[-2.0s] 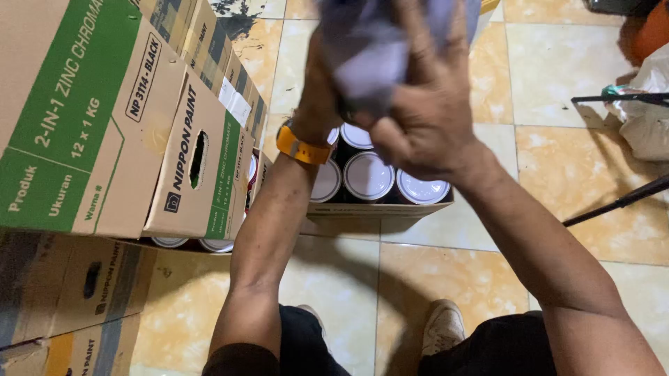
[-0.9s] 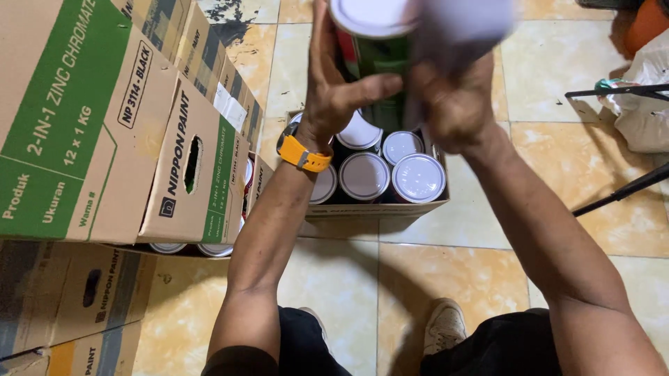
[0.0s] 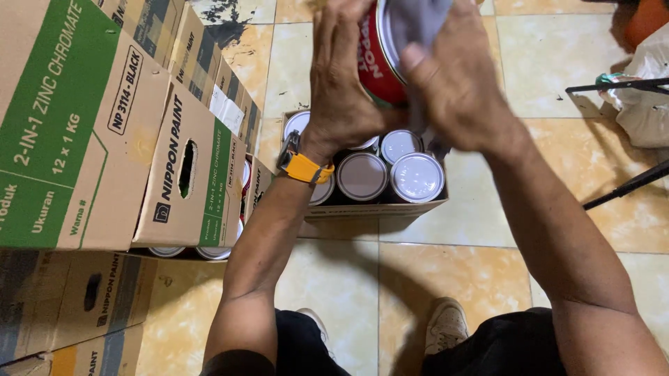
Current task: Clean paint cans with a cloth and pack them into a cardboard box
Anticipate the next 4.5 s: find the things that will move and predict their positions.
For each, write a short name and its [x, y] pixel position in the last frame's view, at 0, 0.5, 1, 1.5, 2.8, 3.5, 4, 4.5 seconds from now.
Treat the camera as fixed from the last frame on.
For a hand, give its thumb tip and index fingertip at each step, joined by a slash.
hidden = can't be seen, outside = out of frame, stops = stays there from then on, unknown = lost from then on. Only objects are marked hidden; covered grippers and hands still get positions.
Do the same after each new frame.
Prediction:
lavender-grey cloth: [418, 26] [440, 81] [403, 60] [457, 87] [528, 177] [492, 194] [505, 52] [382, 14]
green and red paint can: [389, 52] [395, 57] [399, 73] [392, 53] [487, 153] [459, 166] [461, 178] [461, 178]
green and red paint can: [416, 178] [416, 178] [416, 178] [416, 178] [416, 178] [427, 162] [394, 54] [359, 57]
left hand: [425, 96]/outside [430, 97]/[384, 2] [433, 99]/[396, 6] [362, 59]/[353, 3] [406, 201]/[436, 150] [395, 194]/[439, 148] [422, 110]/[381, 6] [414, 102]/[394, 26]
right hand: [409, 51]/[398, 5] [444, 8]/outside [405, 23]/[380, 23] [453, 25]/[444, 14] [486, 178]/[507, 132] [456, 189]/[473, 155] [524, 50]/[530, 17] [371, 81]/[367, 55]

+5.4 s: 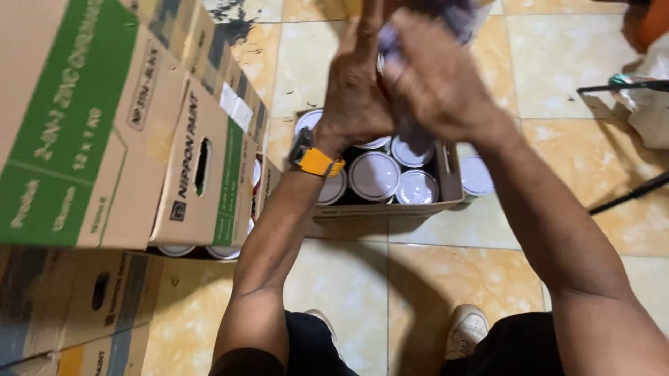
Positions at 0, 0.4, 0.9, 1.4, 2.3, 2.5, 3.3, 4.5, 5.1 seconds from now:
lavender-grey cloth: [434, 21] [437, 89] [457, 89] [430, 91] [504, 51] [488, 51] [462, 38] [493, 22] [491, 5]
green and red paint can: [389, 68] [385, 70] [399, 98] [398, 89] [449, 61] [437, 108] [422, 69] [449, 47] outside
left hand: [420, 88]/outside [389, 70]/outside [369, 90]/outside [338, 91]/outside [414, 51]/outside [338, 46]/[408, 24] [355, 33]/[400, 12] [423, 72]/[399, 10] [450, 40]/outside
right hand: [391, 69]/[396, 22] [473, 29]/outside [477, 41]/outside [450, 56]/[447, 84] [424, 79]/outside [483, 81]/[418, 61] [453, 54]/[436, 50] [482, 28]/[466, 34] [473, 31]/[462, 44]

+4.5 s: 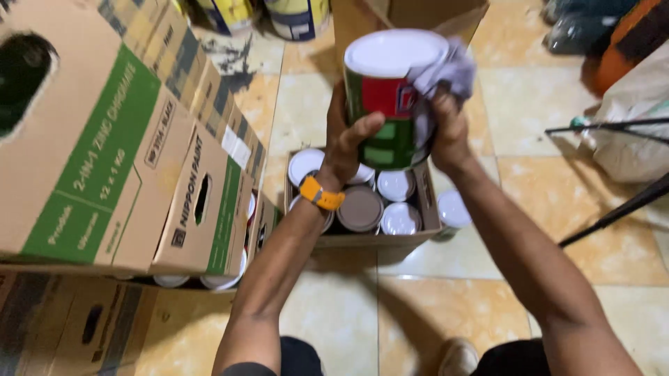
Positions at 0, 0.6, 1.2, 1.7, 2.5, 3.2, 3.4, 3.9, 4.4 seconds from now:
lavender-grey cloth: [444, 75] [445, 61] [478, 73] [453, 83] [489, 111] [471, 114] [472, 119] [500, 142] [483, 155]
green and red paint can: [393, 99] outside outside [415, 80] [484, 48] [485, 86] [476, 108] [474, 153] [457, 166]
green and red paint can: [359, 208] [359, 208] [359, 208] [359, 208] [359, 208] [359, 208] [359, 208] [359, 208] [358, 190]
left hand: [386, 115]/[367, 66] [408, 90]/[369, 37] [393, 88]/[376, 61] [388, 160]/[374, 109] [440, 202]/[396, 94] [467, 184]/[424, 92] [475, 191]/[435, 101] [371, 211]/[343, 171] [374, 209]/[343, 170]
right hand: [434, 80]/[426, 84] [431, 81]/[425, 91] [449, 120]/[444, 60] [454, 98]/[427, 104] [500, 90]/[457, 49] [438, 151]/[446, 79] [442, 163]/[450, 99] [448, 182]/[470, 138] [433, 185]/[453, 149]

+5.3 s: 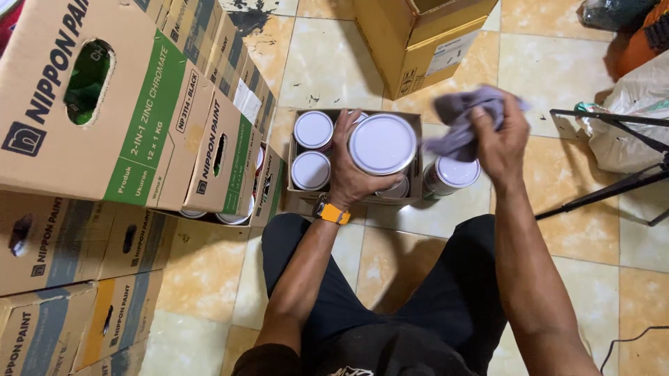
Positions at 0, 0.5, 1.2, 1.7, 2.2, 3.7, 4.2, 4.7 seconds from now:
lavender-grey cloth: [467, 120] [409, 139] [417, 131] [427, 139] [428, 134] [416, 136] [414, 153] [413, 172]
green and red paint can: hidden [366, 152] [380, 178] [379, 177] [384, 126] [422, 159] hidden hidden
left hand: [403, 175]/[343, 108] [411, 157]/[340, 118] [373, 163]/[287, 79] [352, 164]/[289, 65] [378, 122]/[361, 72] [361, 170]/[371, 140] [361, 167]/[354, 149] [377, 177]/[357, 113]
right hand: [473, 111]/[476, 89] [400, 130]/[405, 85] [428, 124]/[426, 93] [414, 120]/[396, 110] [407, 144]/[443, 92] [406, 151]/[407, 137] [392, 171]/[415, 122] [402, 181]/[399, 159]

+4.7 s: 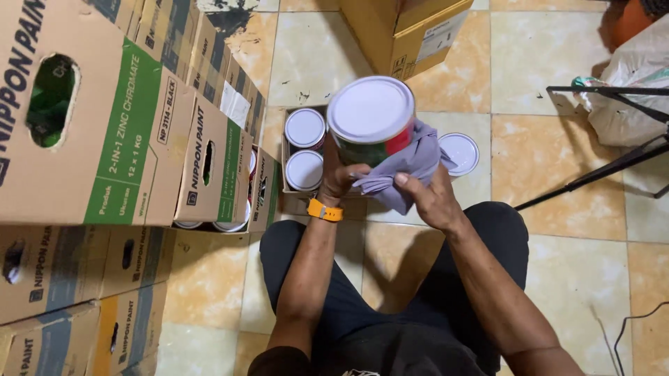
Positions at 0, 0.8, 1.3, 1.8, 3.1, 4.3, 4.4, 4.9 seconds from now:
lavender-grey cloth: [408, 167] [441, 126] [447, 169] [477, 179] [485, 208] [381, 133] [384, 127] [394, 79]
green and red paint can: [373, 125] [404, 157] [400, 136] [442, 174] [447, 204] [452, 210] stops
green and red paint can: [304, 170] [304, 170] [304, 170] [304, 170] [308, 167] [354, 128] [357, 127] [367, 88]
left hand: [371, 174]/[346, 110] [405, 202]/[391, 132] [408, 178]/[380, 110] [438, 211]/[442, 144] [322, 181]/[298, 142] [382, 149]/[349, 115] [393, 145]/[354, 107] [390, 118]/[359, 50]
right hand: [397, 177]/[393, 154] [469, 115]/[431, 127] [449, 190]/[459, 137] [437, 201]/[461, 143] [432, 202]/[467, 186] [360, 170]/[367, 80] [362, 156]/[365, 69] [369, 120]/[379, 31]

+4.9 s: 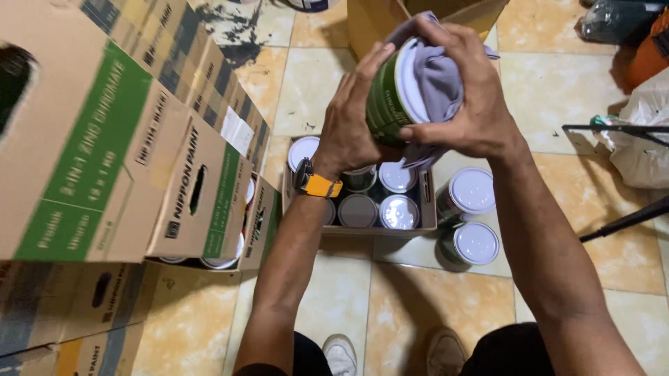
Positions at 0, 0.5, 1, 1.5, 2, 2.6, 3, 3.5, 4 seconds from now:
lavender-grey cloth: [437, 84] [449, 145] [446, 154] [516, 151] [484, 205] [468, 207] [497, 223] [484, 209] [446, 204]
green and red paint can: [406, 92] [412, 165] [402, 190] [448, 233] [462, 265] [444, 248] [503, 310] [468, 239] [433, 235]
left hand: [418, 137]/[387, 52] [424, 185]/[390, 109] [419, 190]/[381, 122] [432, 232]/[419, 135] [428, 218]/[426, 142] [363, 191]/[427, 157] [420, 198]/[432, 132] [402, 180]/[424, 151] [409, 206]/[401, 172]
right hand: [401, 136]/[420, 23] [440, 137]/[450, 89] [443, 149]/[449, 97] [539, 118]/[496, 95] [494, 185]/[496, 137] [457, 205]/[464, 175] [451, 204]/[584, 189] [499, 199]/[499, 154] [463, 191]/[449, 179]

